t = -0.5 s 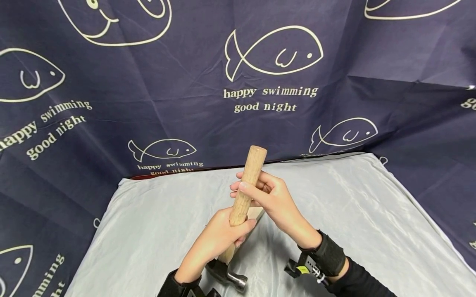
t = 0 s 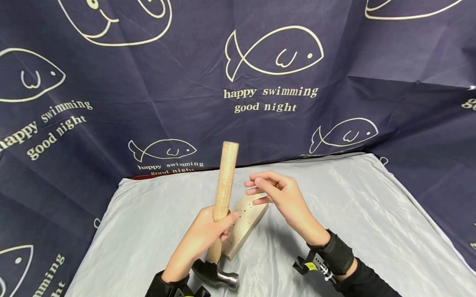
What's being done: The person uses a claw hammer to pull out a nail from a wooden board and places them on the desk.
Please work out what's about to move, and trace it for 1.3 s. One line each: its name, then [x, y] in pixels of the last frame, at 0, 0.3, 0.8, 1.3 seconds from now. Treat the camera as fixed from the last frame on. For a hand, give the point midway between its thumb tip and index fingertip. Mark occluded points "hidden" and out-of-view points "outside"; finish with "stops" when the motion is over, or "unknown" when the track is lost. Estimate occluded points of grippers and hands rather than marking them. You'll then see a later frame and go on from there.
claw hammer with wooden handle: [220, 215] [202, 211] [191, 218] [188, 222]
left hand: [230, 223] [212, 219] [200, 222] [193, 218]
right hand: [250, 180] [263, 181] [273, 179] [281, 176]

